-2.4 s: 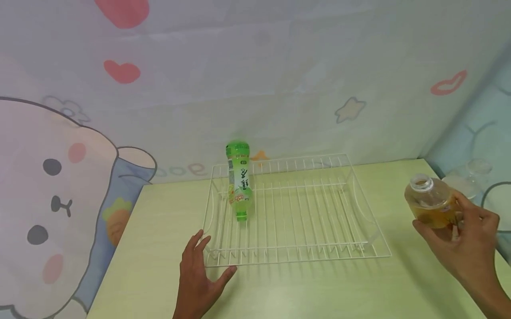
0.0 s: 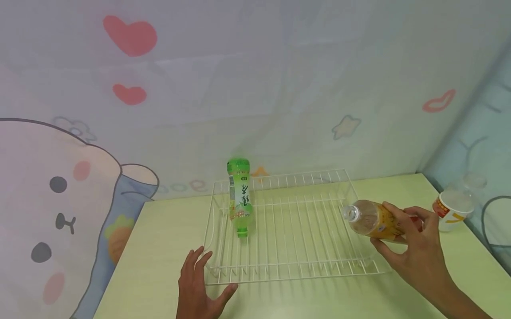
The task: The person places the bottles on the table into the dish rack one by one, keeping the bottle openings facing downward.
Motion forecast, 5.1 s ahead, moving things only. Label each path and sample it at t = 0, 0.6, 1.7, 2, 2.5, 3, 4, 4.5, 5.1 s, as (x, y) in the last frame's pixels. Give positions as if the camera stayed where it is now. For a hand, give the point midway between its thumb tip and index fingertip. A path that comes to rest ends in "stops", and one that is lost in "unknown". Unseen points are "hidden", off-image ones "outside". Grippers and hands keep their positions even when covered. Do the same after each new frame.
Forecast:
bottle with red and yellow label: (383, 222) (371, 223) (339, 225) (328, 225) (315, 228) (304, 236) (290, 246) (292, 247) (295, 241)
left hand: (224, 261) (225, 261) (233, 257) (237, 255) (247, 253) (259, 254) (263, 255) (263, 257) (258, 255)
right hand: (370, 219) (357, 221) (330, 221) (323, 224) (311, 227) (302, 233) (289, 243) (290, 243) (299, 233)

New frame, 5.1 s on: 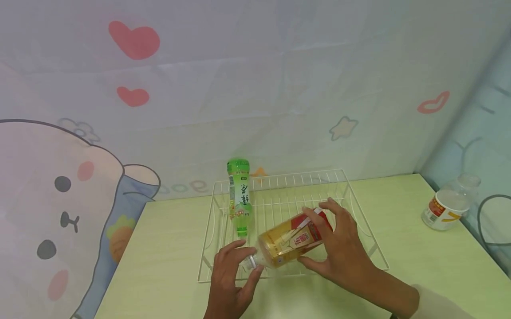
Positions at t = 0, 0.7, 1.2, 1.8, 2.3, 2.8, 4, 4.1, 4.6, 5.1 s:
bottle with red and yellow label: (293, 238) (291, 237) (291, 236) (292, 235) (293, 235) (294, 231) (306, 204) (306, 203) (304, 198) (302, 194)
left hand: (257, 252) (254, 251) (255, 250) (255, 250) (254, 250) (250, 252) (229, 259) (229, 261) stops
right hand: (297, 231) (306, 216) (305, 216) (306, 213) (307, 211) (309, 206) (321, 185) (321, 184) (319, 178) (314, 174)

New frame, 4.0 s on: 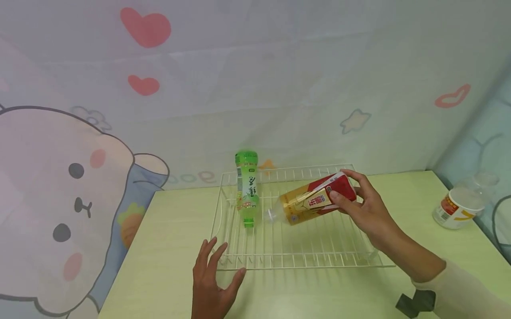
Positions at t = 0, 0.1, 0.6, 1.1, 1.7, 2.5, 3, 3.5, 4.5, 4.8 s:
bottle with red and yellow label: (314, 198) (314, 197) (312, 192) (310, 189) (306, 189) (296, 194) (292, 192) (288, 191) stops
right hand: (330, 180) (330, 179) (328, 173) (323, 168) (309, 170) (294, 176) (290, 170) (289, 166) (283, 165) (283, 166)

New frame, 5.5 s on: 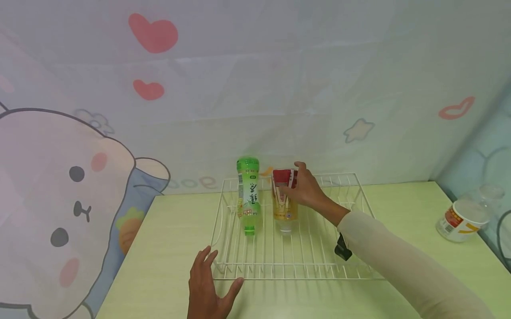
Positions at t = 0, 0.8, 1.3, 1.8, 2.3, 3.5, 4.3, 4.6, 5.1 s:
right hand: (284, 173) (293, 171) (321, 166) (357, 173) (379, 184) (418, 213) (457, 227) (474, 232) (480, 224)

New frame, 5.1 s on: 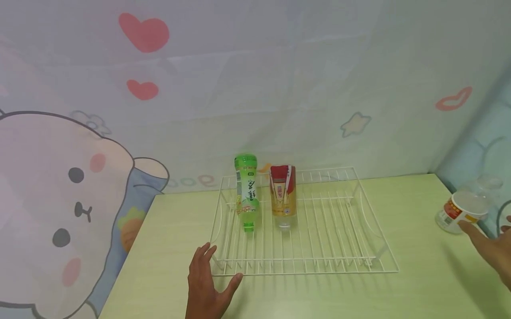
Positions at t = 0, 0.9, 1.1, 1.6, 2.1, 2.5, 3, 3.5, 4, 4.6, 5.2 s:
clear bottle with white label: (467, 207) (467, 207) (467, 207) (467, 205) (465, 204) (466, 204) (466, 203) (467, 205) (461, 196) (448, 190) (437, 188)
right hand: (476, 215) (458, 210) (457, 209) (460, 206) (458, 201) (455, 203) (454, 204) (456, 205) (449, 200) (435, 194) (426, 188)

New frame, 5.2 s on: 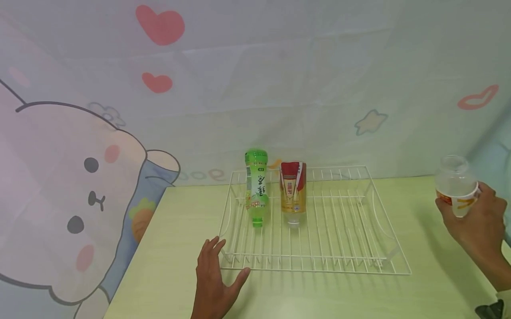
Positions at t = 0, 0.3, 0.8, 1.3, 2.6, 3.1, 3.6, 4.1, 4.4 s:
clear bottle with white label: (457, 191) (453, 188) (440, 186) (413, 185) (343, 203) (329, 215) (318, 226) (313, 229) (314, 230)
left hand: (236, 248) (237, 248) (237, 247) (243, 247) (266, 242) (277, 243) (281, 245) stops
right hand: (445, 190) (441, 189) (427, 188) (407, 187) (346, 202) (331, 214) (319, 220) (317, 223) (316, 224)

